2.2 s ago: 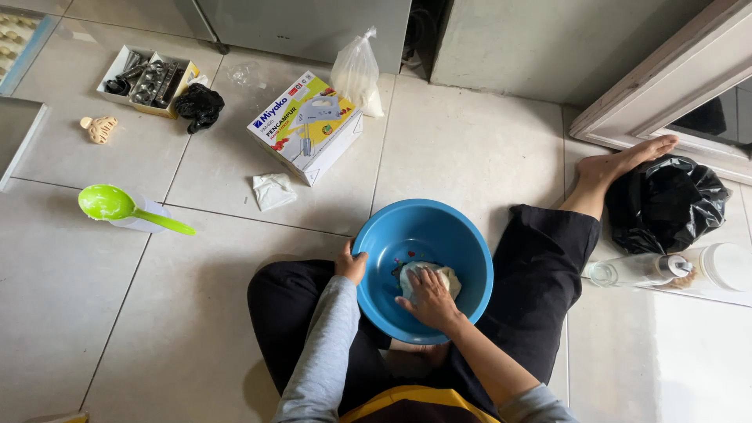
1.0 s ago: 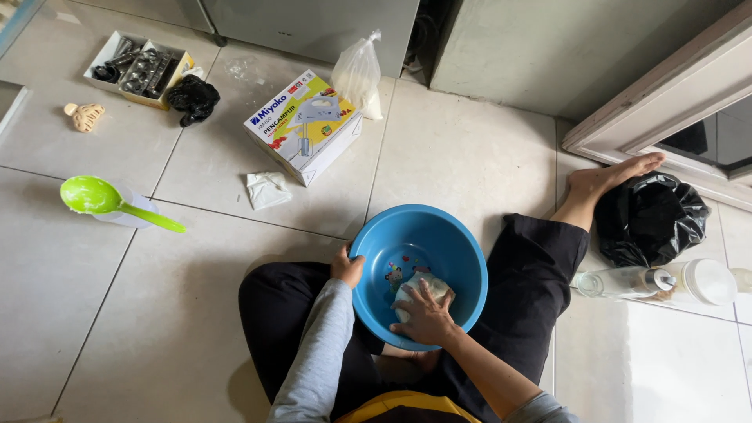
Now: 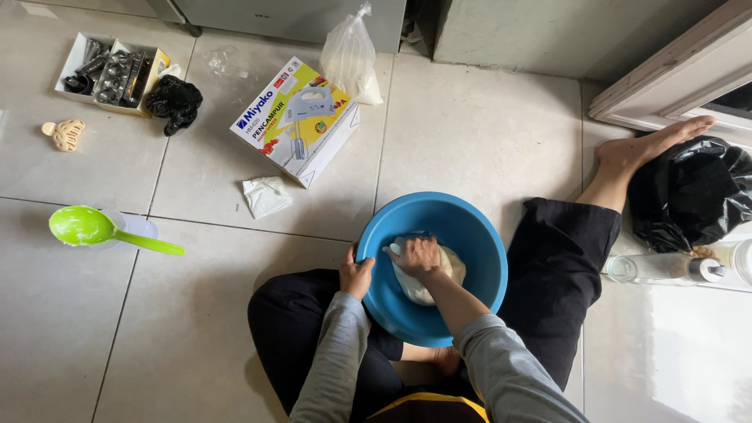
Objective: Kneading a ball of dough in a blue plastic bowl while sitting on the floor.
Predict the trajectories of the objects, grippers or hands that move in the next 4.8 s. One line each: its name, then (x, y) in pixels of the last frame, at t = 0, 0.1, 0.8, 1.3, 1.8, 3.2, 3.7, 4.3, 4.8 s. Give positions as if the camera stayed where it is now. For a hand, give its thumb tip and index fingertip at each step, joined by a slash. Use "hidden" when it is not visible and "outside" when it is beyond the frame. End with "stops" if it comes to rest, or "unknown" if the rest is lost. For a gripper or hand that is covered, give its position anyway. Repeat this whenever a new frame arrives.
ball of white dough: (427, 273) (426, 274) (442, 292) (439, 287) (424, 277) (424, 291) (412, 271) (423, 258) (425, 303)
left hand: (372, 257)/(360, 242) (373, 258)/(361, 243) (371, 256)/(362, 239) (368, 257)/(360, 238) (364, 254)/(357, 236) (380, 226)/(370, 214) (379, 221)/(368, 210) (373, 232)/(359, 220) (400, 222)/(394, 207)
right hand: (386, 247)/(409, 245) (385, 245)/(408, 245) (403, 290)/(410, 275) (433, 320)/(411, 293) (399, 289)/(398, 262) (408, 322)/(391, 294) (381, 269)/(385, 249) (405, 225)/(414, 220) (432, 327)/(401, 324)

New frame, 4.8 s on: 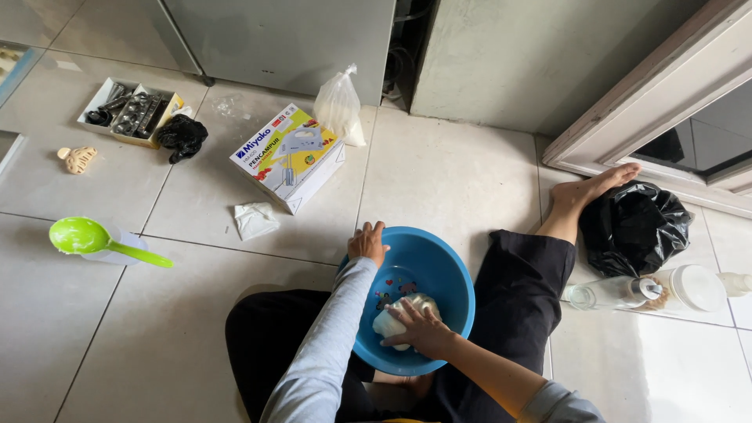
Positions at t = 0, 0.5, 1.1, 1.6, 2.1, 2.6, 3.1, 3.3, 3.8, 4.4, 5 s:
ball of white dough: (405, 320) (396, 295) (400, 269) (387, 311) (374, 297) (385, 275) (404, 271) (391, 293) (369, 297) (379, 287) (391, 302)
blue plastic bowl: (405, 301) (402, 288) (415, 287) (401, 294) (398, 287) (409, 287) (413, 285) (409, 287) (403, 284) (404, 286) (407, 276)
left hand: (384, 245)/(379, 232) (390, 232)/(377, 228) (364, 248)/(353, 253) (372, 244)/(364, 232) (379, 233)/(366, 232) (379, 236)/(365, 236) (360, 250)/(344, 249) (357, 250)/(343, 249) (373, 230)/(365, 225) (377, 235)/(368, 227) (360, 242)/(346, 233)
right hand: (411, 343)/(383, 339) (373, 311)/(375, 288) (398, 241)/(406, 240) (407, 350)/(379, 319) (361, 312)/(367, 291) (375, 258)/(386, 246) (407, 257)/(422, 252) (409, 308)/(404, 286) (372, 323)/(365, 304) (379, 278)/(377, 263) (400, 323)/(401, 317)

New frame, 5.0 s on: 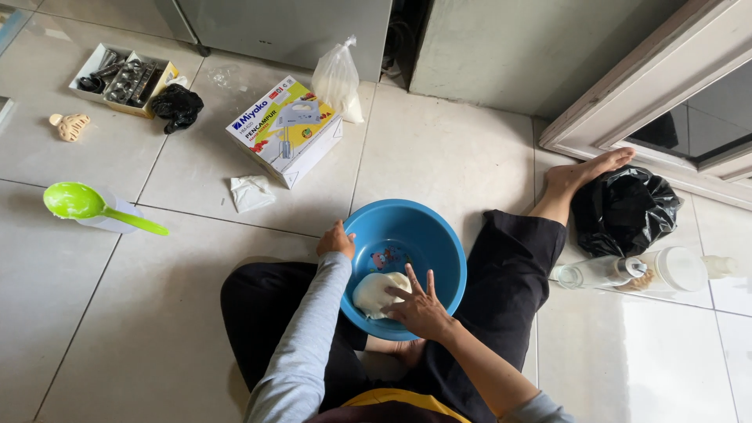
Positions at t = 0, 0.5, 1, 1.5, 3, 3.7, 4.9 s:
ball of white dough: (382, 295) (380, 283) (382, 267) (386, 285) (382, 277) (408, 267) (402, 256)
right hand: (390, 315)/(392, 310) (366, 292)/(365, 269) (355, 246)/(370, 246) (386, 281)/(379, 275) (370, 251)/(374, 252) (416, 267)/(424, 249) (393, 282)/(390, 271)

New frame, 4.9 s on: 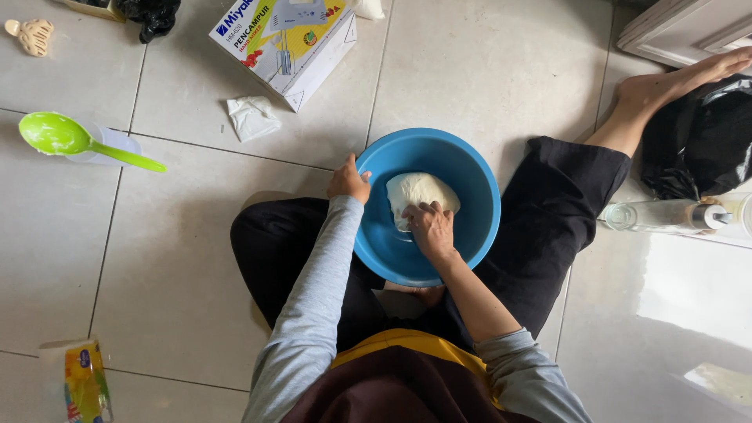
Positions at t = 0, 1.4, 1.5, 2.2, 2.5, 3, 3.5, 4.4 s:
ball of white dough: (421, 200) (402, 213) (401, 217) (399, 222) (393, 222) (394, 211) (391, 213) (397, 226)
right hand: (410, 228)/(407, 217) (398, 208)/(404, 207) (393, 222)/(397, 217) (440, 226)/(438, 210) (407, 238)/(408, 225) (384, 217)/(386, 216) (399, 230)/(396, 223) (398, 235)/(409, 234)

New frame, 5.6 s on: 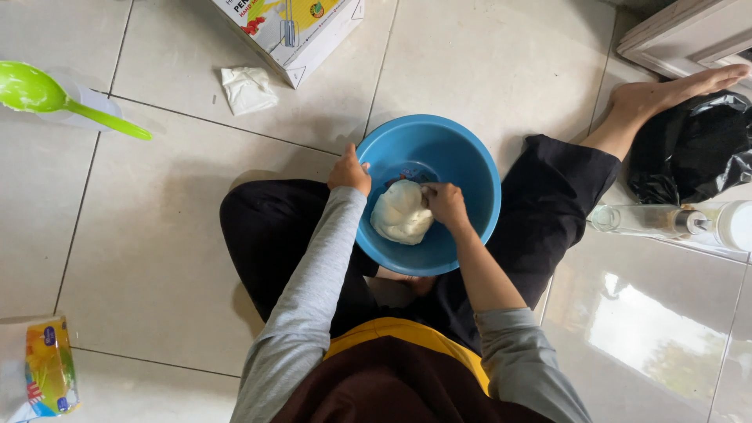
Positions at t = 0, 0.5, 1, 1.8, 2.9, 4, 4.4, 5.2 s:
ball of white dough: (402, 213) (394, 213) (395, 208) (398, 215) (406, 191) (404, 209) (403, 232) (437, 238)
right hand: (424, 191)/(423, 190) (390, 230)/(391, 232) (403, 216)/(397, 215) (366, 226)/(376, 221) (402, 179)/(401, 175) (384, 179)/(394, 178) (393, 242)/(404, 211) (453, 230)/(463, 219)

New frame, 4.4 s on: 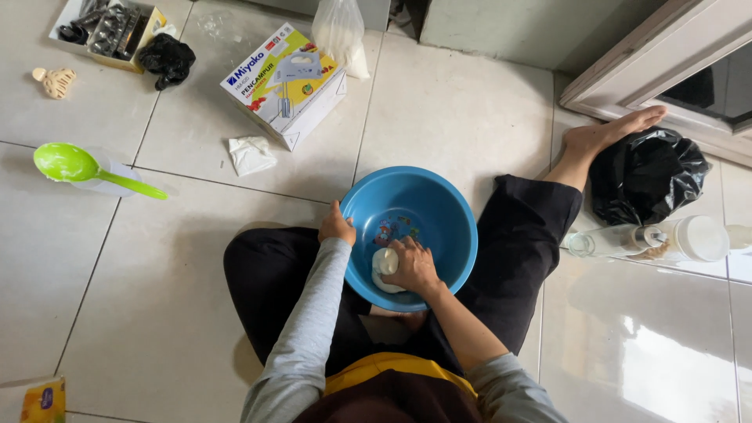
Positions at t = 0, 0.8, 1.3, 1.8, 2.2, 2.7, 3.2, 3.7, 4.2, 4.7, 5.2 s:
ball of white dough: (391, 269) (419, 266) (431, 245) (402, 234) (398, 239) (400, 236) (390, 243) (384, 250) (387, 244) (392, 239) (395, 232)
left hand: (348, 217)/(335, 203) (350, 214)/(338, 198) (346, 212)/(335, 197) (346, 211)/(333, 199) (347, 215)/(331, 204) (340, 216)/(331, 205) (350, 208)/(324, 196) (351, 212)/(337, 212) (358, 213)/(346, 208) stops
right hand: (382, 279)/(390, 250) (432, 257)/(440, 247) (476, 242)/(473, 234) (379, 257)/(384, 234) (388, 232)/(386, 227) (415, 218)/(409, 211) (424, 210)/(421, 226) (367, 227)/(378, 226) (369, 260)/(371, 247) (371, 225)/(379, 222) (381, 196)/(386, 202)

